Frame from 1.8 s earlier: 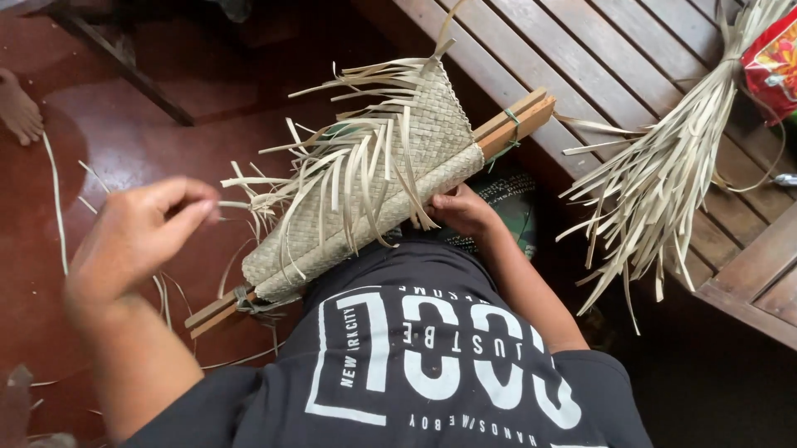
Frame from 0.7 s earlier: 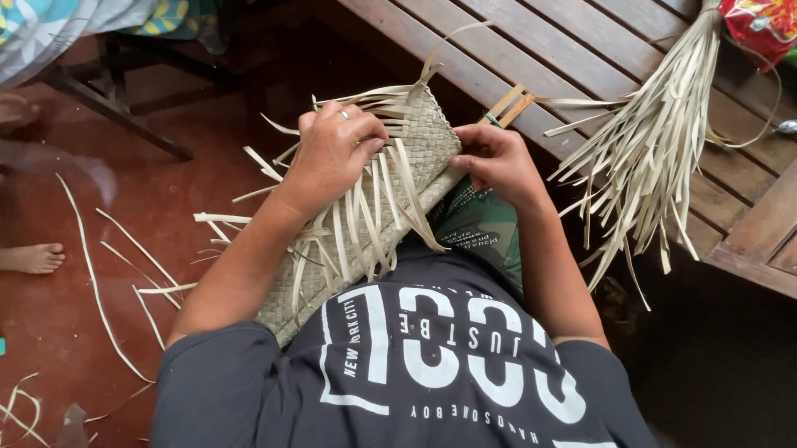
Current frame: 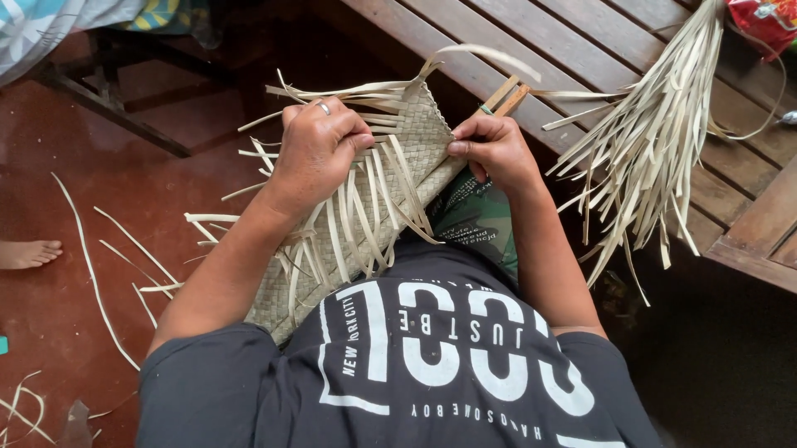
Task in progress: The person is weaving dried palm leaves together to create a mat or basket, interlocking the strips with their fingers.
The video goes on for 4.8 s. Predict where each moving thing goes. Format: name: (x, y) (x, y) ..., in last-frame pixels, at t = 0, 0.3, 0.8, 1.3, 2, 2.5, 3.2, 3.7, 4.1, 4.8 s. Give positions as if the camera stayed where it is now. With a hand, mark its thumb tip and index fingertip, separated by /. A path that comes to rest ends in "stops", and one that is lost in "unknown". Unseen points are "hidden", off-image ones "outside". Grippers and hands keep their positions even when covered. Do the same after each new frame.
left hand: (377, 138)/(367, 141) (374, 136)/(365, 143) (373, 136)/(379, 129) (381, 134)/(370, 134) (385, 127)/(391, 115) (367, 126)/(369, 130) (401, 128)/(404, 120) (398, 129)/(392, 129) (394, 122)/(392, 113) (384, 101)/(383, 114)
right hand: (448, 148)/(455, 140) (452, 148)/(456, 140) (449, 142)/(451, 136) (448, 139)/(451, 136) (443, 137)/(447, 129) (442, 135)/(446, 130) (434, 128)/(437, 122) stops

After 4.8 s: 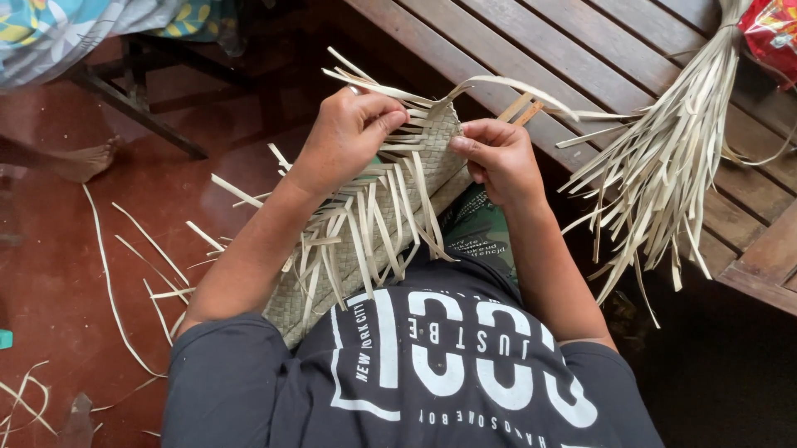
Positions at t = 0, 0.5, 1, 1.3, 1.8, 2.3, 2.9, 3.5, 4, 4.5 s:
woven palm mat in wooden clamp: (371, 214) (373, 214) (376, 213) (375, 214) (377, 216) (378, 215) (374, 219) (375, 214) (371, 190) (321, 106)
left hand: (407, 114)/(405, 126) (417, 131)/(413, 131) (409, 112)/(418, 99) (418, 120)/(420, 119) (361, 105)/(348, 78) (352, 306)/(381, 304) (380, 279)/(405, 274) (405, 290)/(419, 285) (287, 348)/(271, 293) (357, 267)/(363, 242)
right hand: (453, 143)/(458, 136) (453, 138)/(455, 133) (469, 129)/(465, 117) (445, 119)/(448, 116) (511, 109)/(508, 96) (473, 161)/(473, 152) (466, 155)/(477, 146) (484, 166)/(510, 162) (426, 204)/(420, 178) (298, 146)/(305, 65)

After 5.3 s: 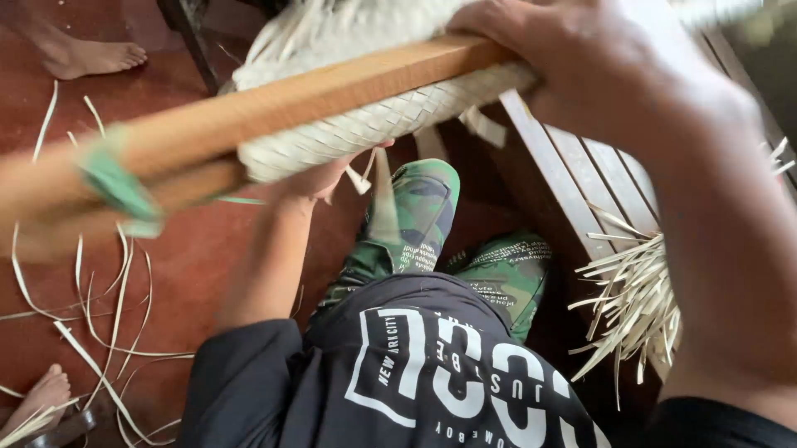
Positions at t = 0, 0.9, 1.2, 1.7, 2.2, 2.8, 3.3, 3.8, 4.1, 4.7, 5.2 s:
woven palm mat in wooden clamp: (374, 81) (528, 162) (516, 177) (528, 195) (519, 183) (523, 173) (530, 208) (503, 189) (499, 197) (505, 187) (504, 184)
left hand: (355, 122)/(381, 121) (414, 241)/(423, 203) (421, 242)/(430, 214) (469, 241)/(493, 196) (421, 211)/(456, 182) (443, 242)/(433, 212) (398, 243)/(431, 214) (442, 281)/(450, 237) (439, 242)/(437, 240) (427, 236)/(403, 181) (471, 250)/(515, 234)
right hand: (538, 62)/(464, 41) (528, 177)/(519, 171) (537, 202)/(526, 179) (517, 236)/(526, 224) (504, 216)/(528, 198) (529, 208)/(523, 201) (542, 182)/(556, 169) (547, 154)/(550, 141) (554, 160)/(548, 148) (496, 194)/(525, 174) (495, 193)/(524, 169)

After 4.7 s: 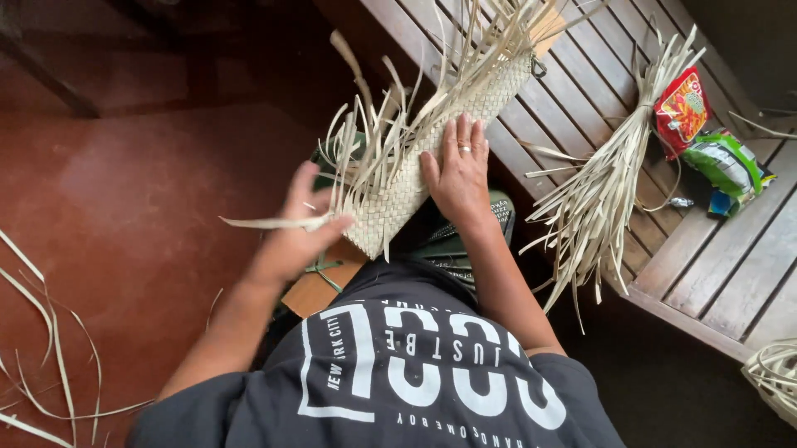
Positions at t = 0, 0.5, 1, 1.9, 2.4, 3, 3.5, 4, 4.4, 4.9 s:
woven palm mat in wooden clamp: (430, 143) (428, 140) (436, 124) (425, 120) (431, 137) (422, 142) (414, 141) (431, 124) (441, 120) (434, 119)
left hand: (355, 223)/(314, 166) (407, 224)/(448, 196) (409, 244)/(423, 173) (439, 213)/(434, 144) (278, 166)/(296, 162) (358, 225)/(356, 220) (329, 192)/(331, 184) (306, 176)/(307, 156) (491, 166)/(517, 151) (507, 109)/(515, 62)
right hand: (421, 155)/(448, 124) (420, 153)/(445, 118) (478, 78)/(500, 54) (458, 93)/(482, 66) (457, 91)/(479, 57) (447, 123)/(457, 87) (350, 210)/(349, 199) (363, 185)/(353, 183) (410, 173)/(411, 166) (424, 199)/(408, 212)

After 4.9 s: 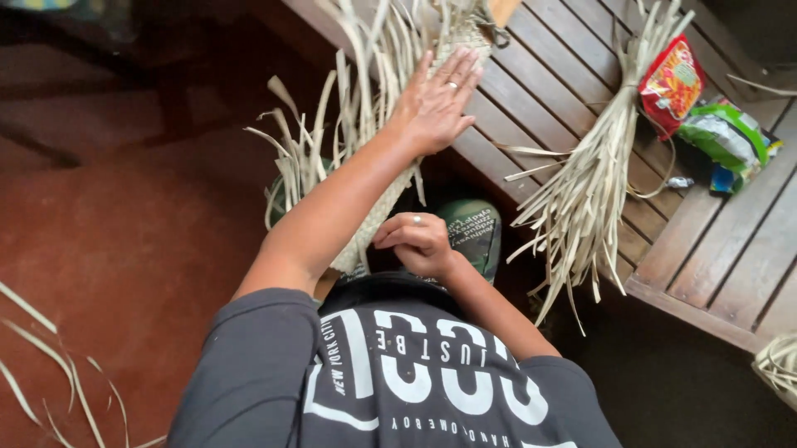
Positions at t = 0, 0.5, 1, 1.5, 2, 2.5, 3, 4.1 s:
woven palm mat in wooden clamp: (398, 143) (401, 144) (392, 161) (395, 136) (384, 149) (379, 151) (377, 148) (393, 114)
left hand: (478, 118)/(480, 65) (470, 117)/(471, 52) (464, 149)/(477, 114) (406, 229)/(431, 217) (335, 265)/(338, 247) (283, 251)/(289, 242) (349, 286)/(336, 239) (428, 202)/(418, 124)
right hand: (397, 232)/(382, 249) (461, 186)/(451, 185) (448, 174)/(441, 169) (391, 162)/(402, 122) (409, 145)/(413, 125) (397, 152)/(399, 129) (398, 138)/(401, 132) (421, 66)/(436, 30)

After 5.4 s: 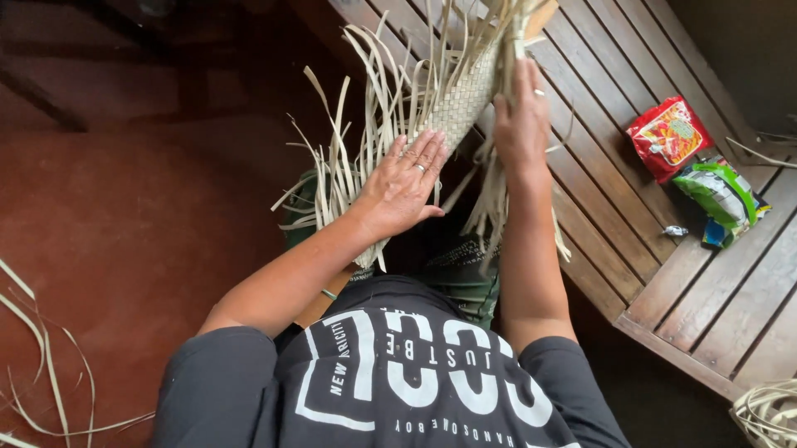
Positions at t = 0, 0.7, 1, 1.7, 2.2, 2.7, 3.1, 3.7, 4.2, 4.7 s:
woven palm mat in wooden clamp: (430, 131) (424, 152) (423, 152) (415, 157) (411, 159) (409, 158) (413, 155) stops
tied bundle of dried palm strips: (513, 131) (528, 121) (540, 149) stops
left hand: (446, 217)/(447, 144) (405, 248)/(399, 193) (376, 235)/(367, 189) (334, 250)/(322, 240) (313, 231)/(316, 225) (317, 236)/(325, 230) (319, 237)/(326, 229) (319, 241)/(326, 235) (318, 234)/(325, 239) (314, 235)/(322, 234)
right hand: (504, 94)/(516, 52) (512, 74)/(505, 54) (503, 109)/(499, 101) (397, 180)/(401, 175) (345, 241)/(339, 232) (326, 230)/(326, 221) (320, 223)/(323, 216) (321, 222)/(324, 214) (320, 261)/(321, 250) (326, 226)/(327, 210)

